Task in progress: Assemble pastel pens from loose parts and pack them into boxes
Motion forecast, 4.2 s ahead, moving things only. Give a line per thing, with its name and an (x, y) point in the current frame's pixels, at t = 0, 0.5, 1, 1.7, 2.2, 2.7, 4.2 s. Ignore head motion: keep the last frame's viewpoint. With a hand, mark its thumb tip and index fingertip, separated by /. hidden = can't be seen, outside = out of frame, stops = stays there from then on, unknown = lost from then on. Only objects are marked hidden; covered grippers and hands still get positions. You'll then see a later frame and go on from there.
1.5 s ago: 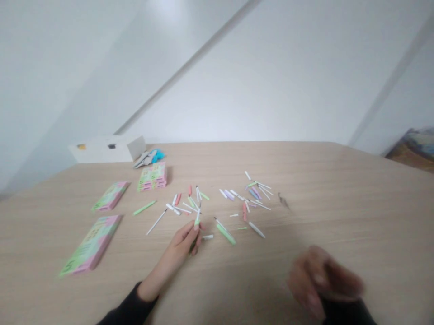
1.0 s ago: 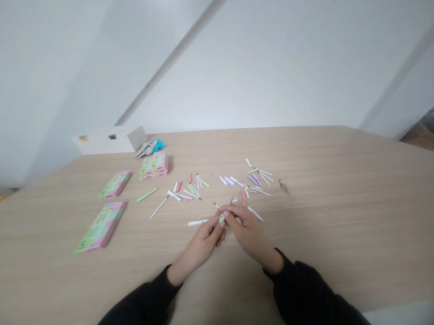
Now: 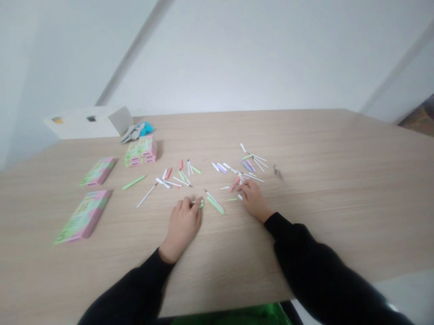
bunch of white pen refills: (259, 162) (258, 159) (258, 169) (253, 169) stops
pink pen cap: (181, 164) (181, 164) (181, 164) (181, 164) (181, 164) (181, 164) (205, 163)
white pen parts with dark tip: (189, 167) (189, 167) (189, 167) (189, 167) (189, 167) (189, 167) (208, 161)
left hand: (199, 209)/(201, 200) (204, 209)/(200, 194) (203, 210)/(201, 198) (203, 210)/(202, 198) (204, 211)/(202, 196) (179, 194)/(172, 181) (168, 182)/(165, 174)
right hand: (244, 193)/(236, 192) (253, 168)/(251, 163) (255, 166)/(253, 160) (253, 155)/(255, 148) (244, 152)/(245, 151) (245, 157)/(244, 159) (205, 168)/(205, 160)

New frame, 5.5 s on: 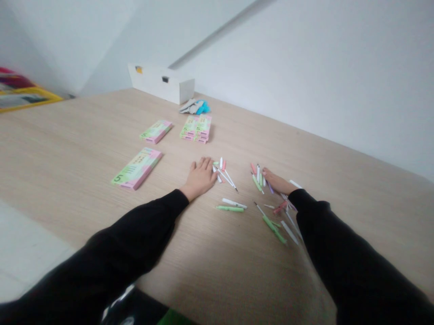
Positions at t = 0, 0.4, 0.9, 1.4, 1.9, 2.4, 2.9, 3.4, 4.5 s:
green pen barrel: (231, 209) (231, 209) (231, 209) (231, 209) (229, 209) (226, 209) (223, 209) (229, 205) (246, 214)
green pen: hidden (213, 166) (210, 161) (223, 170) (242, 206) (245, 218) (213, 200) (218, 198) (226, 212)
left hand: (216, 172)/(213, 161) (211, 168)/(213, 165) (202, 163)/(206, 163) (223, 171)/(222, 169) (247, 202)/(242, 208) (246, 224)/(238, 232) (219, 212)/(216, 209) (228, 210)/(222, 211) (234, 225)/(234, 223)
right hand: (261, 171)/(259, 169) (269, 172)/(267, 164) (286, 242)/(268, 260) outside/(303, 299) (254, 217)/(246, 215) (253, 218)/(243, 215) (236, 215)/(230, 213) (243, 212)/(239, 210) (259, 221)/(252, 216)

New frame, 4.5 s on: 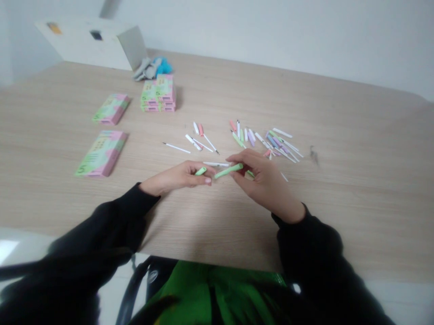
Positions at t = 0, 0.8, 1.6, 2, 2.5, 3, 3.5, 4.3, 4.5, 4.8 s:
green pen barrel: (229, 171) (240, 166) (232, 168) (232, 165) (217, 171) (210, 163) (212, 162) (186, 172) (187, 167) (187, 166)
green pen: (201, 172) (191, 161) (178, 168) stops
left hand: (213, 182)/(217, 181) (189, 163)/(195, 162) (212, 175)/(214, 165) (216, 178)/(211, 184) (218, 177)/(217, 165) (202, 155)/(201, 158) (203, 154)/(203, 159) (203, 164)/(200, 162) (201, 169)/(200, 164) (206, 167)/(212, 170)
right hand: (234, 172)/(226, 167) (246, 165)/(242, 150) (239, 170)/(241, 162) (241, 159)/(246, 153) (224, 169)/(222, 168) (227, 170)/(224, 167) (228, 169)/(227, 165) (221, 172)/(217, 177) (222, 177)/(214, 181) (222, 185)/(215, 192)

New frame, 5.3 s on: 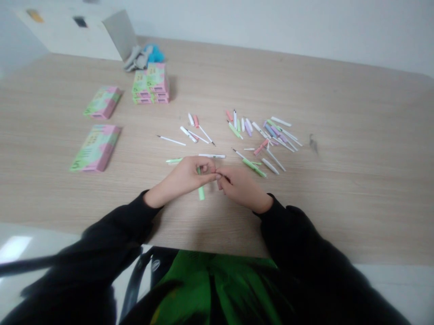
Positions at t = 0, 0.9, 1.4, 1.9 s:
green pen barrel: (201, 185) (191, 180) (193, 182) (200, 182)
left hand: (219, 175)/(211, 179) (211, 164)/(204, 171) (214, 167)/(206, 176) (217, 158)/(212, 173)
right hand: (220, 178)/(220, 188) (230, 153)/(227, 162) (222, 163)/(223, 170) (218, 165)/(218, 165)

